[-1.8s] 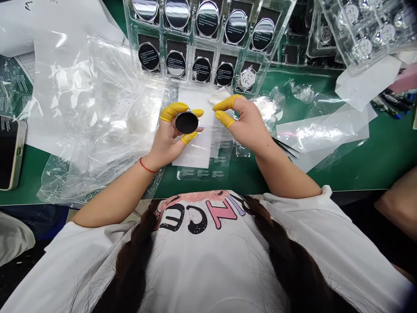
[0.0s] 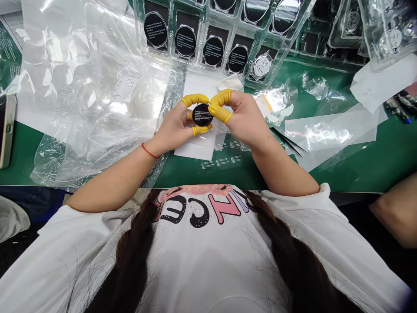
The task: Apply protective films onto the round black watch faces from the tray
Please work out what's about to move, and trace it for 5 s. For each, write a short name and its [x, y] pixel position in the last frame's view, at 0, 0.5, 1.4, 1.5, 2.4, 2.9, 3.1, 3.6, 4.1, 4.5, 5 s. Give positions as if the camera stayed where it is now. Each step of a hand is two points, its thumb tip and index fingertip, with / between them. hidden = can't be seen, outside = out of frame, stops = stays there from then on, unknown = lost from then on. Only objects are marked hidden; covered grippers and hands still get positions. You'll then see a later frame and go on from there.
small yellow-edged scraper card: [264, 105] [264, 105] [264, 105] [264, 105] [251, 103] [206, 119] [204, 123] [204, 103] [204, 115] [204, 131] [265, 108]
right hand: [204, 105]/[210, 110] [204, 105]/[210, 111] [203, 107]/[212, 112] [204, 107]/[211, 112] [246, 107]/[250, 106] [207, 123]/[204, 119] [206, 126]/[203, 124] [210, 109]/[206, 109] [210, 114]/[204, 113] [213, 130]/[203, 131] [259, 102]/[259, 96]

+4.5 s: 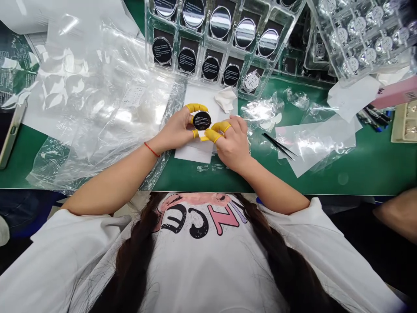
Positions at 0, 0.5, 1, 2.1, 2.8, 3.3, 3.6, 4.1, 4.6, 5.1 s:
round black watch face: [202, 121] [204, 121] outside outside stops
round black watch face: hidden outside outside [202, 120] [202, 124] [201, 122] [202, 127] [201, 123] [195, 117] [196, 119]
small white wiping cloth: [225, 99] [225, 99] [225, 99] [225, 99] [225, 99] [218, 108] [200, 112] [210, 119] [215, 113] [216, 103]
small yellow-edged scraper card: [203, 136] [257, 116] stops
clear protective film with white text: [202, 121] [204, 121] outside outside stops
left hand: [204, 137]/[205, 114] [208, 136]/[208, 111] [206, 127]/[203, 104] [214, 136]/[210, 109] [213, 140]/[208, 115] [211, 135]/[203, 112] [212, 137]/[205, 116] [213, 135]/[203, 112] [208, 130]/[197, 104] [209, 138]/[203, 106]
right hand: [211, 134]/[202, 135] [251, 110]/[251, 106] outside [212, 121]/[212, 116] [274, 93]/[276, 87] [218, 112]/[213, 112] [203, 121]/[195, 121] [207, 111]/[201, 111] [219, 112]/[215, 111] [212, 117]/[211, 119]

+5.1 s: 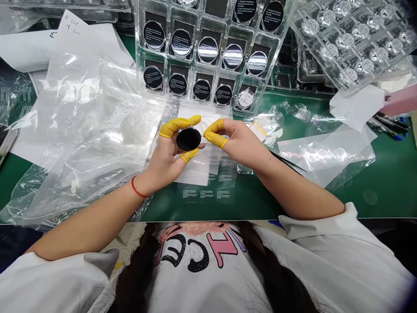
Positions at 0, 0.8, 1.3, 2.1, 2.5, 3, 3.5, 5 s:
round black watch face: [188, 139] [191, 143] [197, 147] stops
clear protective film with white text: hidden [213, 120] [196, 148] stops
left hand: [201, 159]/[192, 126] [204, 160]/[195, 129] [207, 162]/[202, 133] stops
right hand: [204, 136]/[204, 138] [218, 116]/[219, 121] [199, 135]/[205, 140] [198, 134]/[205, 140] [198, 135]/[205, 140] [198, 136]/[205, 141] [198, 134]/[204, 140] [206, 136]/[203, 136]

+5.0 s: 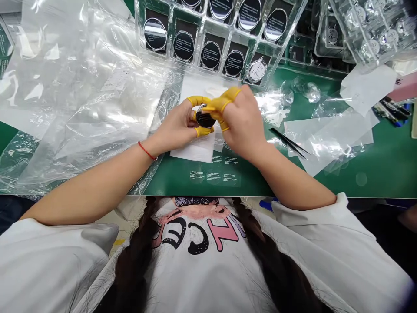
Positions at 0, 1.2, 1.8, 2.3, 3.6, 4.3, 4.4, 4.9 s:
round black watch face: [206, 117] [203, 84] hidden hidden outside stops
round black watch face: hidden outside outside outside [204, 119] [202, 114] [198, 119] [200, 117]
small white wiping cloth: [214, 91] [214, 91] [214, 91] [214, 91] [214, 91] [197, 129] [190, 126] [196, 106]
clear protective film with white text: [206, 117] [203, 84] hidden hidden outside stops
left hand: [212, 134]/[211, 107] [211, 126]/[205, 95] [210, 126]/[211, 106] [211, 116]/[208, 103] [212, 134]/[207, 106] [211, 136]/[205, 109] [210, 137]/[205, 109] [214, 133]/[203, 105]
right hand: [214, 106]/[209, 110] [208, 80]/[201, 58] outside outside [239, 110]/[234, 103] [203, 123]/[199, 123] [197, 126]/[191, 126] [199, 115]/[195, 116]

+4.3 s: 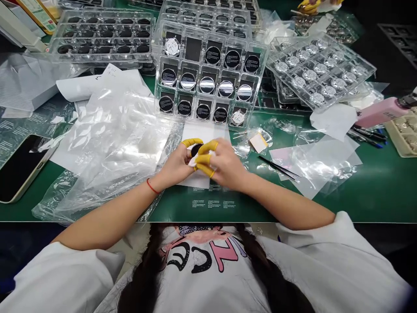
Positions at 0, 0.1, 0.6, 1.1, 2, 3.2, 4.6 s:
round black watch face: [197, 151] [194, 154] [195, 154] [182, 136] [189, 140] [199, 151] [199, 151]
small white wiping cloth: [194, 162] [189, 160] [192, 147] [211, 141] stops
clear protective film with white text: hidden hidden hidden hidden [226, 140] [200, 151] [200, 151]
left hand: [207, 166]/[201, 145] [206, 167]/[201, 146] [208, 164]/[199, 143] [198, 144]/[182, 127] [201, 152]/[187, 130] [208, 162]/[202, 141] [209, 162]/[203, 141]
right hand: [199, 157]/[197, 157] [195, 159]/[190, 159] [196, 151]/[194, 151] [221, 151]/[218, 132] [229, 137]/[231, 137] [199, 144]/[206, 146] [201, 143]/[205, 146]

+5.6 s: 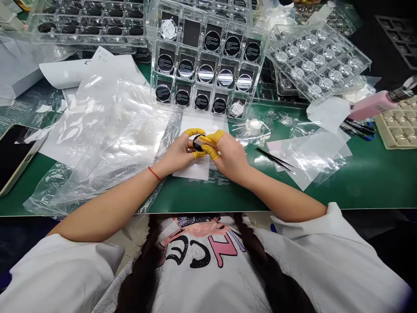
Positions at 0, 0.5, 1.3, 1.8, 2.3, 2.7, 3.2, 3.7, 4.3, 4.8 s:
small yellow-edged scraper card: [204, 143] [206, 131] [209, 148] [205, 158] [207, 154] [233, 139] hidden hidden hidden hidden
left hand: [208, 155]/[203, 134] [210, 157]/[205, 136] [207, 159]/[206, 138] [205, 159]/[207, 139] [207, 161]/[210, 143] [209, 160]/[208, 141] [210, 159]/[206, 136] [212, 159]/[207, 137] [210, 158]/[206, 138] [210, 159]/[210, 137]
right hand: [207, 145]/[206, 145] [212, 134]/[208, 132] [215, 148]/[209, 146] [217, 151]/[209, 156] [217, 148]/[209, 154] [236, 139]/[230, 139] [208, 152]/[203, 146] [211, 153]/[205, 153] [206, 154]/[200, 151] [211, 154]/[207, 155]

